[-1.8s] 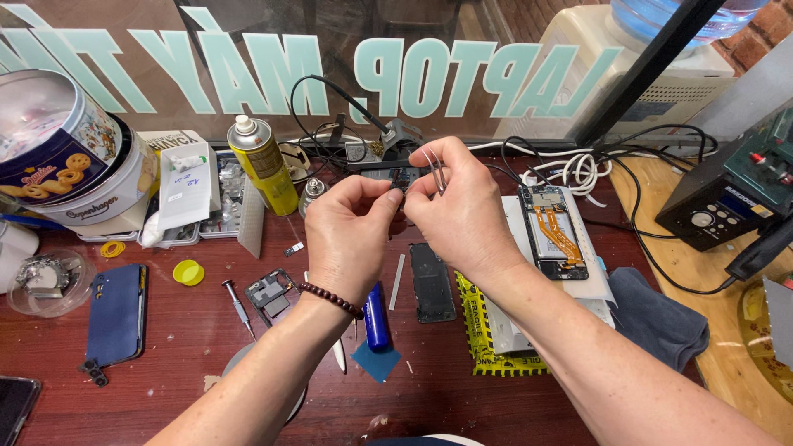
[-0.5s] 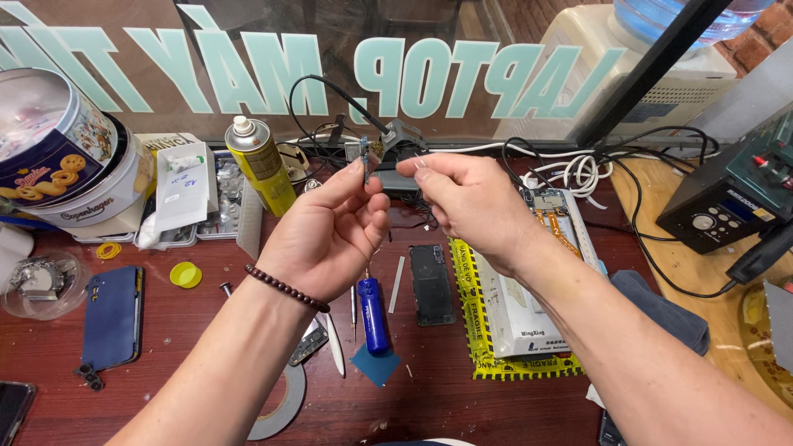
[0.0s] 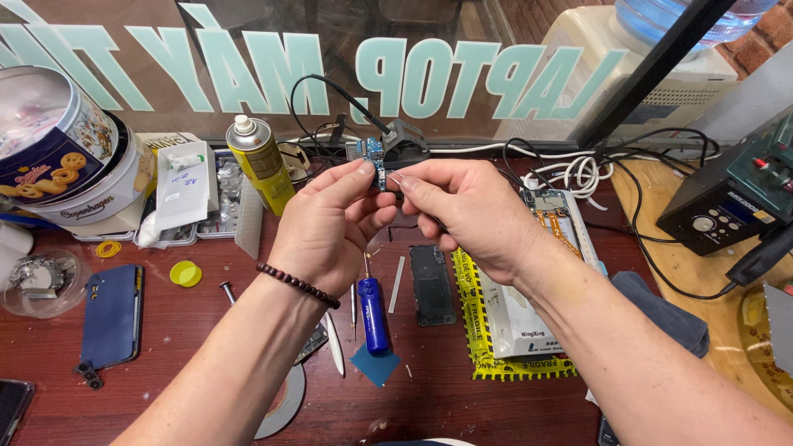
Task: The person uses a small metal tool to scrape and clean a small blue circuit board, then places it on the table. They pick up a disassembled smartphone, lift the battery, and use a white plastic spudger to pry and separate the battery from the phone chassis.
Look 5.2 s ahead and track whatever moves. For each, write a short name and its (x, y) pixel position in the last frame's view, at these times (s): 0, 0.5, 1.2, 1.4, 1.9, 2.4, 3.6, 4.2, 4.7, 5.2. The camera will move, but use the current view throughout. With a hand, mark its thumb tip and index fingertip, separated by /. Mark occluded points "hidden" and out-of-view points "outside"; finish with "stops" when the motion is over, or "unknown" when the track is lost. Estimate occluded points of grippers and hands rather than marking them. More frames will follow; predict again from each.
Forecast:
small blue circuit board: (372, 160) (379, 170) (388, 195) (390, 177) (373, 182) (377, 179) (387, 195) (214, 304) (322, 298) (345, 314)
metal tweezers: (398, 180) (396, 186) (403, 197) (412, 183) (392, 191) (394, 187) (419, 178) (422, 252) (430, 340) (419, 319)
left hand: (365, 168)/(368, 163) (368, 174)/(376, 175) (386, 195)/(393, 202) (383, 181)/(392, 184) (366, 178)/(385, 179) (371, 178)/(387, 179) (379, 202)/(385, 207) (208, 307)/(210, 304) (317, 305)/(319, 298) (382, 264)/(378, 267)
right hand: (402, 184)/(387, 190) (399, 189)/(387, 198) (411, 202)/(413, 205) (418, 180)/(417, 186) (396, 187)/(388, 198) (398, 187)/(392, 194) (420, 189)/(431, 190) (406, 265)/(417, 265) (416, 330)/(418, 325) (478, 280)/(478, 271)

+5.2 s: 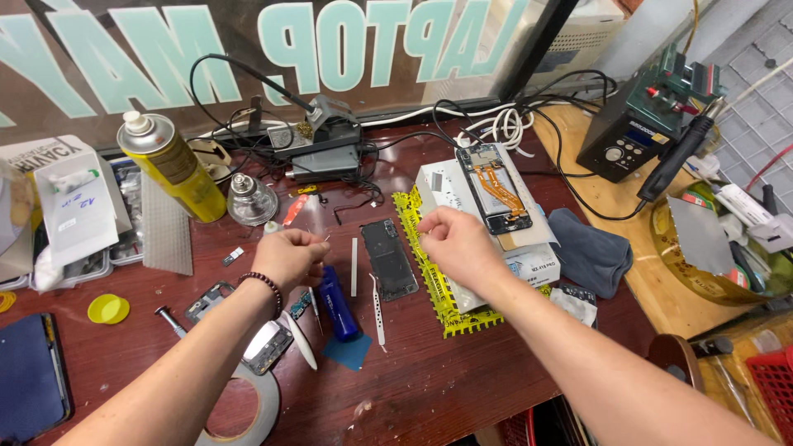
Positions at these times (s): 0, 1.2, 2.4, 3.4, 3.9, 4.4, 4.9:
disassembled smartphone with battery: (494, 188) (478, 192) (480, 191) (484, 192) (484, 189) (482, 177) (431, 155)
loose orange flex cable: (504, 192) (504, 192) (504, 192) (492, 197) (488, 196) (487, 188) (476, 204)
left hand: (328, 244)/(324, 249) (457, 224)/(428, 189) (461, 223)/(435, 188) (453, 208)/(435, 203) (455, 202)/(443, 198) (453, 194)/(445, 190) (401, 180)/(399, 172)
right hand: (424, 239)/(423, 231) (466, 166)/(450, 155) (458, 170)/(436, 146) (492, 206)/(493, 204) (500, 219)/(487, 200) (492, 215)/(492, 216) (491, 203)/(492, 197)

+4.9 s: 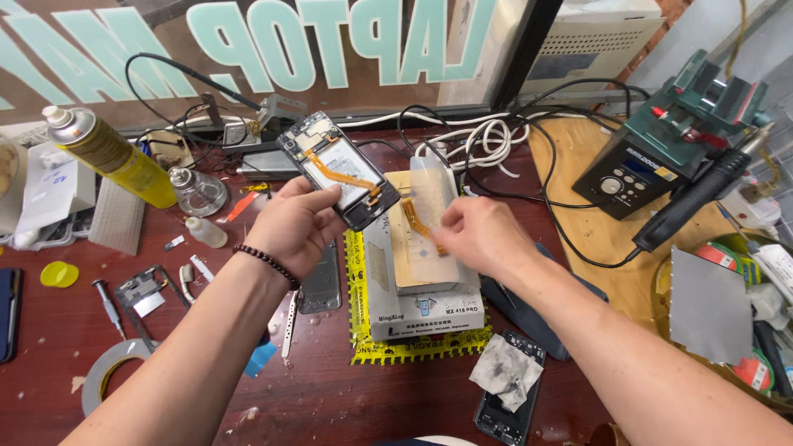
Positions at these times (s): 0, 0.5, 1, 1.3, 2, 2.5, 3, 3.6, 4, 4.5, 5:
disassembled smartphone with battery: (337, 170) (286, 170) (120, 304) (74, 310) (21, 274) (25, 257) (19, 261) (27, 279) (11, 269) (6, 268) (16, 266)
white toothbrush: (187, 282) (187, 282) (187, 282) (251, 296) (184, 149) (143, 123) (147, 124) (43, 190) (50, 129) (42, 141) (23, 140)
left hand: (333, 191)/(334, 182) (253, 193)/(275, 194) (119, 274)/(146, 255) (70, 272)/(85, 264) (2, 224)/(36, 217) outside/(28, 199) outside/(24, 200) (6, 226)/(37, 213) outside/(20, 208) outside/(10, 206) outside/(18, 208)
right hand: (437, 228)/(444, 221) (321, 185)/(315, 154) (157, 273)/(161, 238) (233, 278)/(235, 268) (154, 136)/(165, 140) (116, 113)/(102, 89) (117, 113)/(106, 91) (33, 184)/outside (47, 146)/(21, 131) (36, 152)/(8, 135) (25, 155)/outside

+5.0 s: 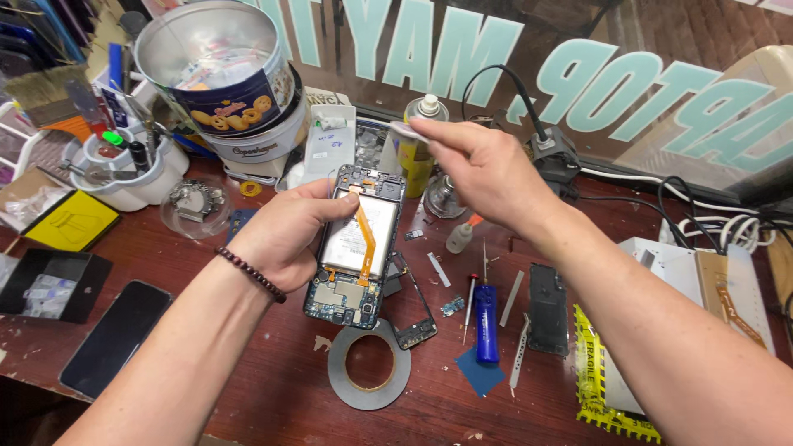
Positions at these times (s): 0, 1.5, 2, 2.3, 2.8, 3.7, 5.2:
disassembled smartphone with battery: (354, 245) (331, 250) (319, 254) (349, 245) (573, 234) (675, 257) (661, 273)
loose orange flex cable: (736, 317) (736, 317) (736, 317) (736, 317) (736, 317) (736, 317) (712, 326)
white toothbrush: (440, 144) (463, 230) (438, 305) (443, 308) (476, 324) stops
left hand: (353, 197)/(370, 192) (331, 206)/(343, 204) (309, 214)/(317, 207) (327, 207)/(337, 203) (531, 221)/(533, 209) (637, 281)/(635, 270) (623, 295)/(621, 283)
right hand: (425, 155)/(404, 126) (447, 206)/(442, 209) (423, 286)/(429, 283) (432, 282)/(434, 273) (620, 282)/(598, 262) (723, 323)/(725, 306) (704, 362)/(709, 332)

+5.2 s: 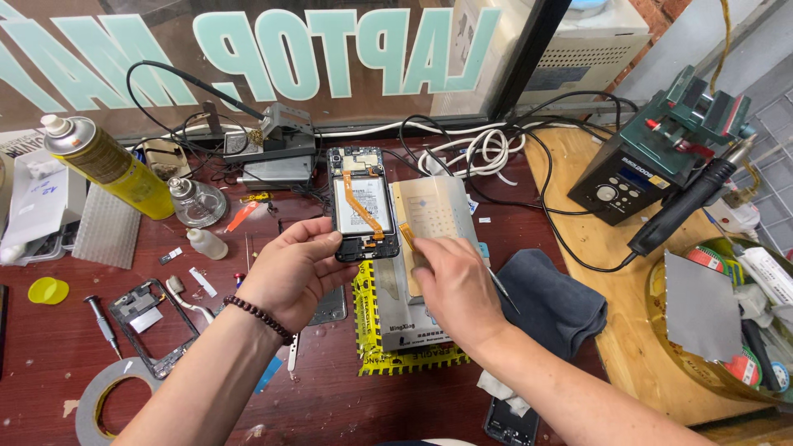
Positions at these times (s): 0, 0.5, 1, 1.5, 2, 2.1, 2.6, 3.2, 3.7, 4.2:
disassembled smartphone with battery: (362, 203) (373, 207) (367, 204) (400, 211) (428, 235) (428, 237) (429, 232) (429, 229) (431, 236) (431, 236)
loose orange flex cable: (408, 235) (410, 235) (486, 214) (476, 219) (449, 196) (437, 195) (453, 236) (478, 261) (453, 242) (252, 298)
left hand: (334, 235)/(338, 224) (346, 237)/(347, 231) (341, 237)/(345, 228) (372, 244)/(374, 235) (411, 255)/(389, 240) (410, 247)/(390, 234) (427, 269)/(428, 255) (432, 266)/(419, 250) (423, 227)/(423, 233) (268, 281)/(265, 277)
right hand: (417, 269)/(417, 241) (420, 249)/(427, 234) (486, 205)/(479, 212) (476, 212)/(472, 218) (444, 193)/(441, 191) (430, 197)/(428, 194) (450, 250)/(448, 242) (465, 249)/(457, 251) (444, 231)/(443, 227) (405, 224)/(398, 224)

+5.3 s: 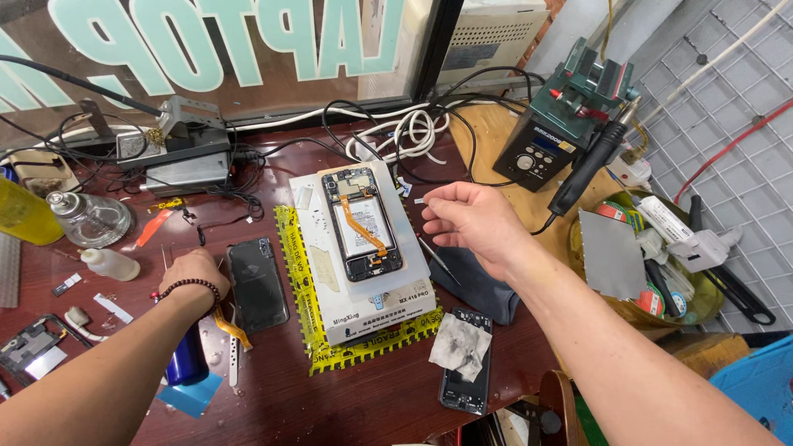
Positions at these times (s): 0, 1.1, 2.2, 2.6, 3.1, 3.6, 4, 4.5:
thin gray-white plastic strip: hidden (413, 197) (351, 197) (349, 210) (360, 237) (353, 250) (357, 263) hidden
left hand: (225, 275)/(203, 263) (345, 251)/(315, 205) (333, 196)/(332, 210) (324, 190)/(329, 199) (330, 226)/(334, 215) (342, 257)/(334, 212) (341, 258)/(326, 211) (341, 259)/(325, 206)
right hand: (435, 203)/(427, 201) (404, 202)/(398, 200) (362, 211)/(361, 199) (360, 228)/(362, 230) (367, 219)/(359, 221) (369, 250)/(357, 241) (377, 295)/(359, 280) (384, 260)/(363, 253)

